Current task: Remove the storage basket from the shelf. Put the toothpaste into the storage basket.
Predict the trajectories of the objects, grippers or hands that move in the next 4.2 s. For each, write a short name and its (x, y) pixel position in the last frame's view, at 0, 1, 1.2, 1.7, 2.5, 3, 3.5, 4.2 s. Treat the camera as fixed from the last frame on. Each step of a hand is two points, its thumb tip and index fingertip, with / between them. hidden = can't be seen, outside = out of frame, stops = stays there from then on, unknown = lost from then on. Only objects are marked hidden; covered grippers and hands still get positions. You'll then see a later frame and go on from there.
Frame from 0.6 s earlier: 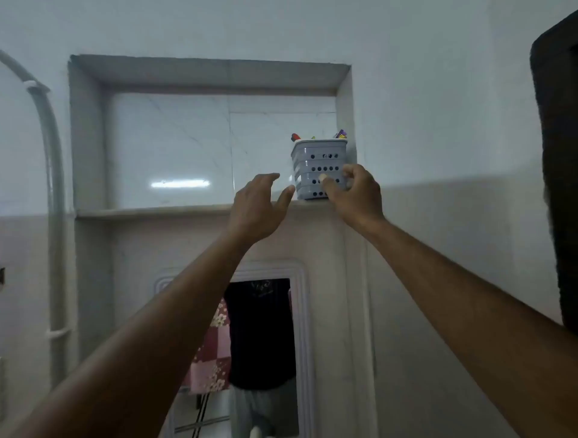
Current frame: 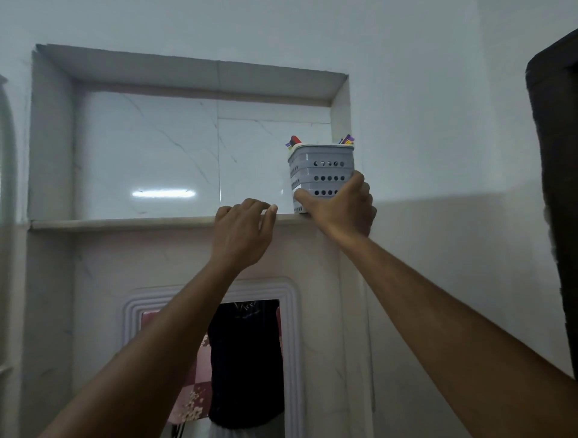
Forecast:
grey perforated storage basket: (322, 177) (357, 259) (355, 326) outside outside outside outside outside
left hand: (272, 208)/(267, 212) (294, 257)/(283, 241) (299, 317)/(287, 297) outside outside outside outside outside
right hand: (297, 191)/(347, 178) (333, 271)/(386, 236) (332, 346)/(380, 300) outside outside outside outside outside

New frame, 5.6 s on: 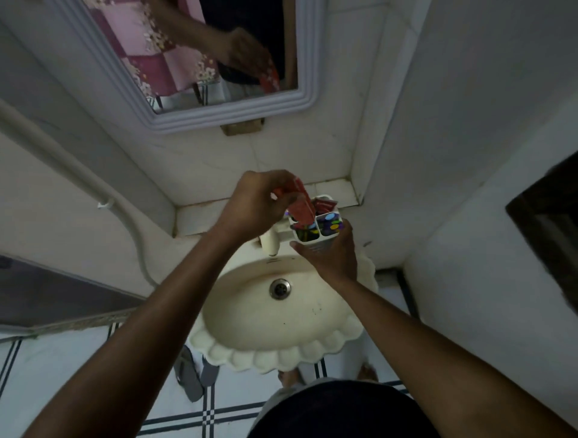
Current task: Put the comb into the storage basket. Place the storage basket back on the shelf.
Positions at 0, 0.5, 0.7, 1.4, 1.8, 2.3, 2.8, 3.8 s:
grey perforated storage basket: (317, 226) (321, 224) (320, 223) (368, 174) outside hidden hidden hidden
purple and red toothpaste tube with white cap: (324, 205) (327, 204) (326, 203) (407, 118) hidden hidden hidden hidden
flat red-orange tube: (298, 202) (311, 230) (309, 230) (355, 132) hidden hidden hidden hidden
left hand: (297, 193)/(297, 188) (301, 225)/(306, 216) (301, 200)/(300, 200) (311, 160)/(298, 142) outside unknown
right hand: (289, 242)/(336, 218) (294, 243)/(339, 217) (293, 243)/(341, 215) (341, 164)/(397, 131) unknown

